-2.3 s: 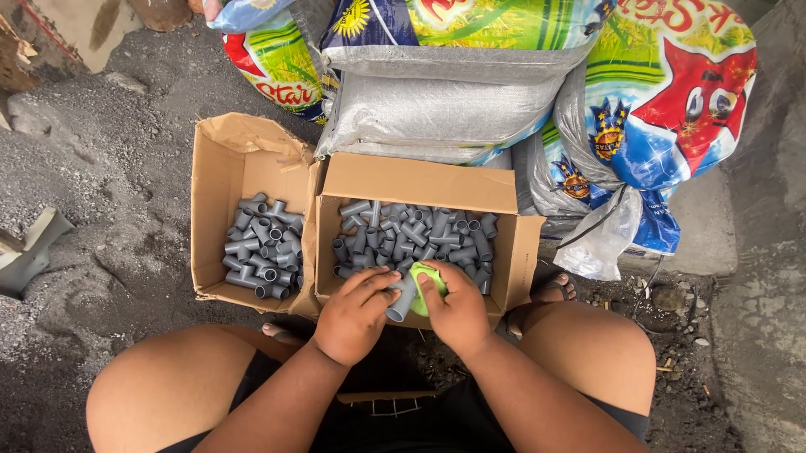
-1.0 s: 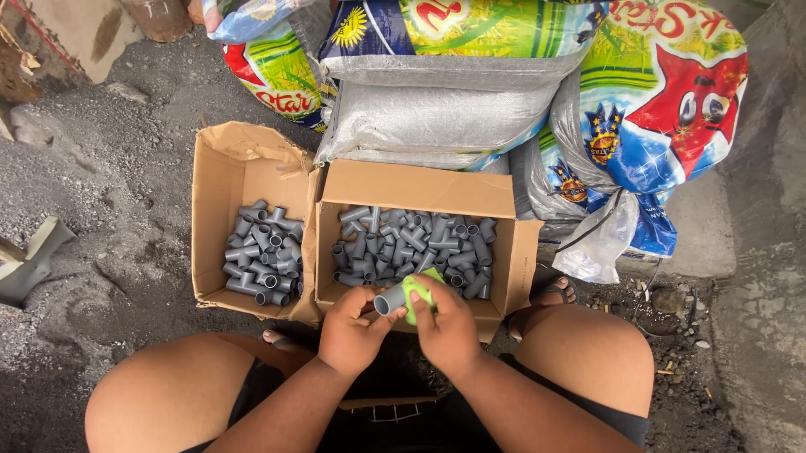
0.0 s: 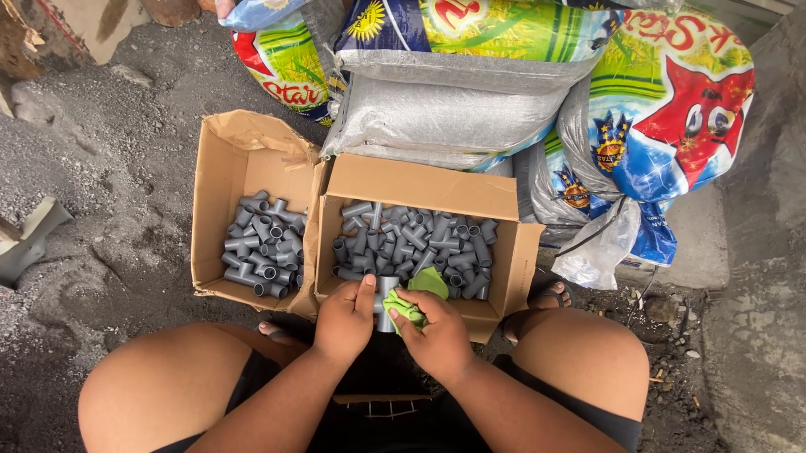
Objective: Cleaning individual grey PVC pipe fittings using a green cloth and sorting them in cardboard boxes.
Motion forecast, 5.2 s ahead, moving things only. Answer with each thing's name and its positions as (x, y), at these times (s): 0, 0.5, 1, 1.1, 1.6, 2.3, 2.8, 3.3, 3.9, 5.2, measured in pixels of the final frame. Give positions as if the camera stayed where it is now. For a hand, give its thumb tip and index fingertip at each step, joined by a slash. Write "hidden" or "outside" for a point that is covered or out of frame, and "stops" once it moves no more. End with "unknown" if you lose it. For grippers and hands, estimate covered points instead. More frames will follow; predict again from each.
grey PVC tee fitting: (385, 303) (388, 312) (388, 291) (387, 290) (387, 286) (388, 288) (393, 297) (387, 294) (390, 297) (382, 288)
left hand: (365, 272)/(368, 311) (389, 286)/(382, 301) (394, 299)/(383, 274) (393, 300)/(383, 272) (389, 299)/(382, 271) (386, 290)/(377, 267) (374, 279)/(387, 293) (373, 281)/(388, 305) (393, 300)/(401, 288) (385, 292)/(394, 288)
right hand: (394, 308)/(400, 286) (408, 292)/(408, 281) (420, 288)/(418, 267) (411, 301)/(409, 271) (405, 307)/(406, 274) (412, 305)/(418, 284) (392, 322)/(388, 303) (398, 317)/(395, 302) (410, 298)/(411, 283) (400, 309)/(404, 297)

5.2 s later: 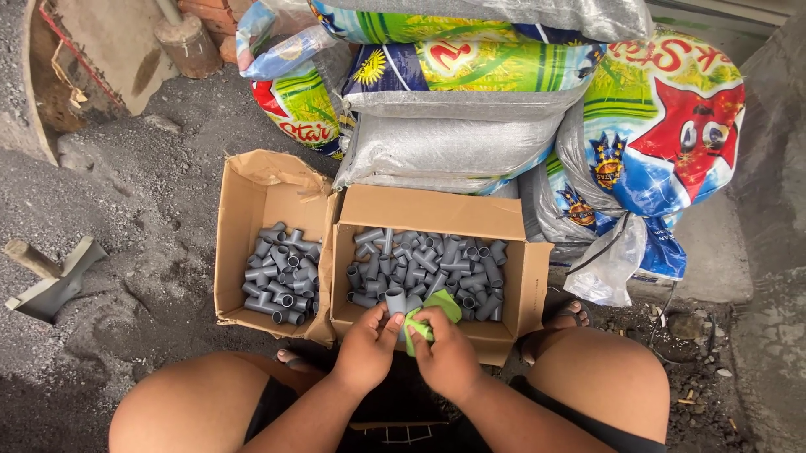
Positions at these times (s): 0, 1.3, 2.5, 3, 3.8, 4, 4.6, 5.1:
grey PVC tee fitting: (397, 312) (402, 328) (402, 327) (398, 323) (399, 329) (401, 330) (402, 329) (404, 324)
left hand: (400, 315)/(407, 311) (389, 312)/(401, 331) (399, 315)/(403, 330) (406, 328)/(404, 301) (410, 342)/(399, 325) stops
right hand: (415, 332)/(418, 320) (418, 334)/(409, 311) (415, 330)/(410, 299) (418, 325)/(412, 301) (413, 330)/(408, 303) (414, 331)/(408, 305) (418, 326)/(412, 302) (423, 318)/(419, 296)

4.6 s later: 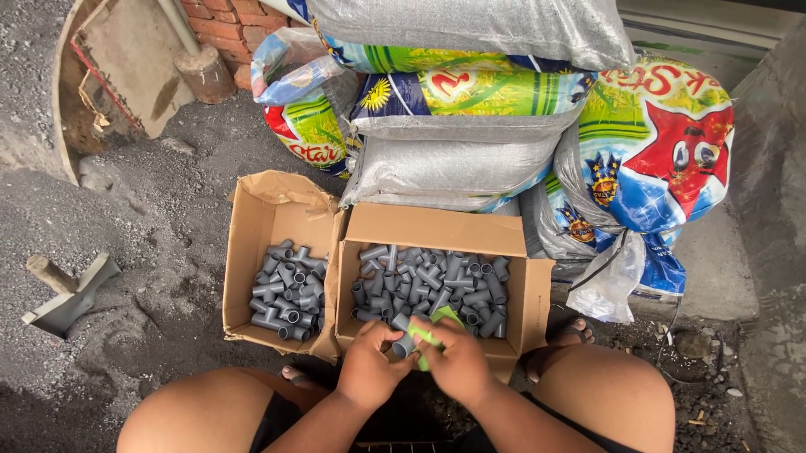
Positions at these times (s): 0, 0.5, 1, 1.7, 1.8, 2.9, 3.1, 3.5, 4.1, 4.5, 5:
left hand: (413, 357)/(402, 343) (412, 356)/(401, 343) (408, 358)/(399, 345) (407, 354)/(396, 343) (409, 353)/(397, 341) (406, 349)/(398, 331) (407, 348)/(395, 331) (410, 344)/(394, 331) (396, 328)/(396, 343) (389, 327)/(400, 351) (394, 331)/(406, 371)
right hand: (420, 339)/(414, 315) (425, 331)/(421, 310) (422, 336)/(417, 314) (421, 332)/(420, 302) (425, 330)/(424, 298) (415, 346)/(408, 321) (422, 337)/(418, 316) (423, 338)/(417, 317) (415, 343)/(407, 319) (418, 335)/(408, 317) (405, 349)/(417, 320)

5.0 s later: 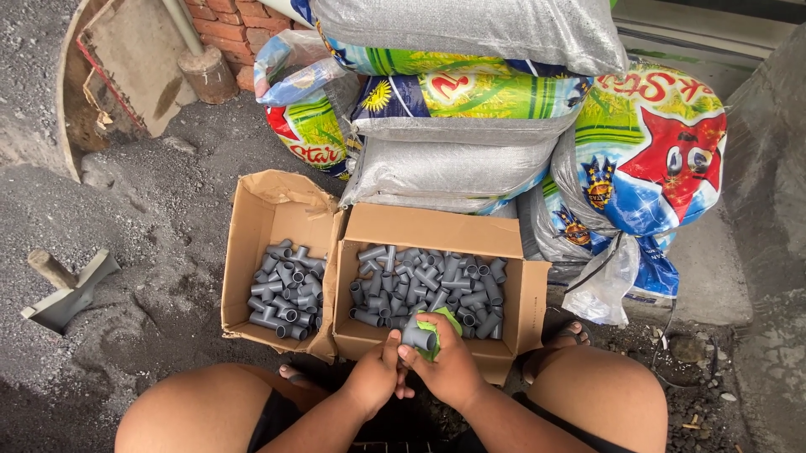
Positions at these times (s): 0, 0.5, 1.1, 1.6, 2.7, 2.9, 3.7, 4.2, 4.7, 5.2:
grey PVC tee fitting: (418, 337) (420, 344) (398, 347) (395, 352) (399, 328) (404, 331) (422, 309) (414, 296) (393, 299) (386, 292)
green cloth: (437, 326) (435, 324) (428, 331) (425, 340) (430, 338) (431, 343) (440, 333) (439, 319) (424, 313) (414, 309)
left hand: (394, 329)/(406, 369) (398, 338)/(413, 335) (384, 325)/(405, 355) (385, 318)/(398, 337) (409, 318)/(410, 329) (419, 320)/(418, 336) (434, 334)/(426, 315) (421, 315)/(413, 288) (406, 319)/(395, 294) (395, 312)/(387, 283)
right hand: (404, 347)/(416, 319) (407, 341)/(417, 319) (410, 354)/(407, 326) (403, 366)/(394, 349) (422, 366)/(418, 355) (429, 360)/(429, 339) (439, 340)/(447, 317) (456, 311)/(449, 310) (423, 314)/(431, 302) (416, 305)/(422, 291)

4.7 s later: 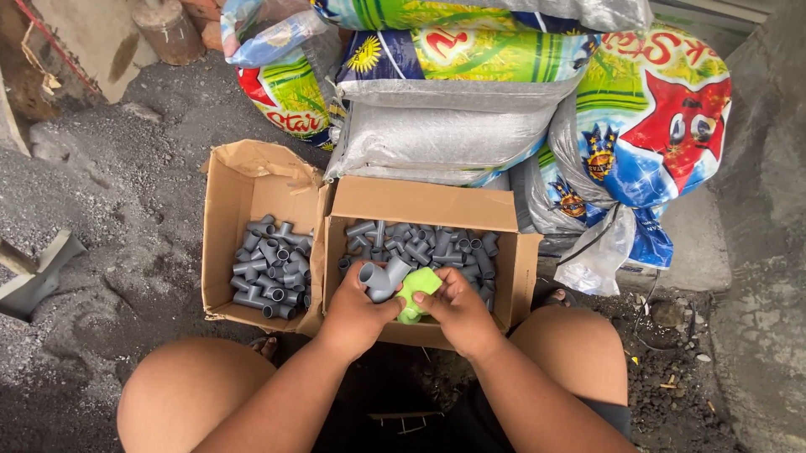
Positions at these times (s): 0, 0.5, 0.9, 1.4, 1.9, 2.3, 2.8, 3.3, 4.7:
grey PVC tee fitting: (384, 279) (377, 273) (387, 265) (383, 292) (385, 295) (391, 297) (384, 303) (389, 302) (392, 289)
green cloth: (417, 293) (407, 290) (413, 294) (403, 305) (397, 313) (397, 314) (402, 306) (409, 299) (412, 301)
left hand: (399, 300)/(387, 274) (387, 294)/(378, 264) (404, 285)/(394, 263) (383, 270)/(394, 283) (376, 274)/(381, 303) (374, 273)/(390, 291) (371, 275)/(387, 300) (369, 276)/(390, 305) (398, 288)/(397, 283)
right hand: (417, 294)/(424, 281) (409, 285)/(415, 271) (411, 311)/(417, 275) (409, 309)/(405, 287) (395, 320)/(392, 298) (393, 324)/(390, 302) (398, 315)/(396, 294) (406, 305)/(404, 283) (410, 301)/(410, 280)

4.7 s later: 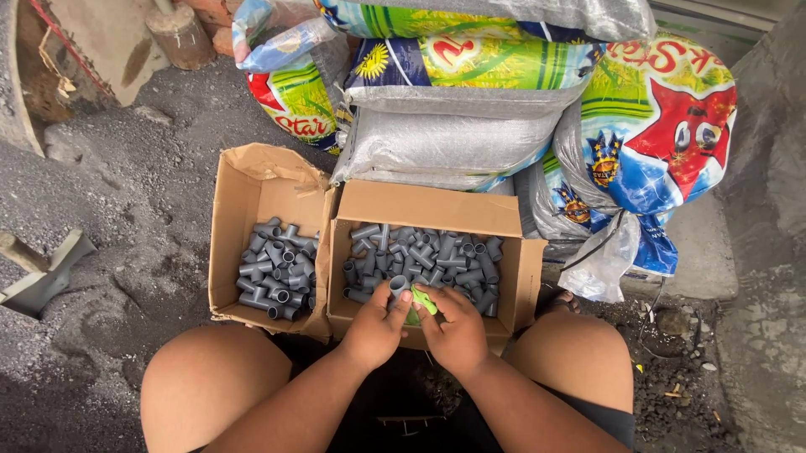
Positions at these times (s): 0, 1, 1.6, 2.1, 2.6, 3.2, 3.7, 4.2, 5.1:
grey PVC tee fitting: (401, 293) (396, 301) (394, 298) (389, 301) (398, 299) (385, 311) (383, 316) (359, 310) hidden
green cloth: (421, 306) (415, 313) (422, 312) (415, 310) (409, 312) (404, 314) (393, 327) (412, 292) (512, 254)
left hand: (406, 292)/(405, 288) (393, 289)/(403, 285) (403, 303)/(389, 294) (400, 294)/(380, 307) (389, 285)/(379, 299) (379, 280)/(395, 304) (384, 293)/(396, 310) (350, 294)/(345, 311) (312, 291)/(302, 297)
right hand: (418, 305)/(418, 284) (409, 322)/(409, 302) (420, 314)/(415, 302) (410, 321)/(410, 304) (409, 323)/(404, 304) (392, 329)/(395, 308) (381, 339)/(380, 323) (426, 280)/(426, 268) (545, 223)/(548, 219)

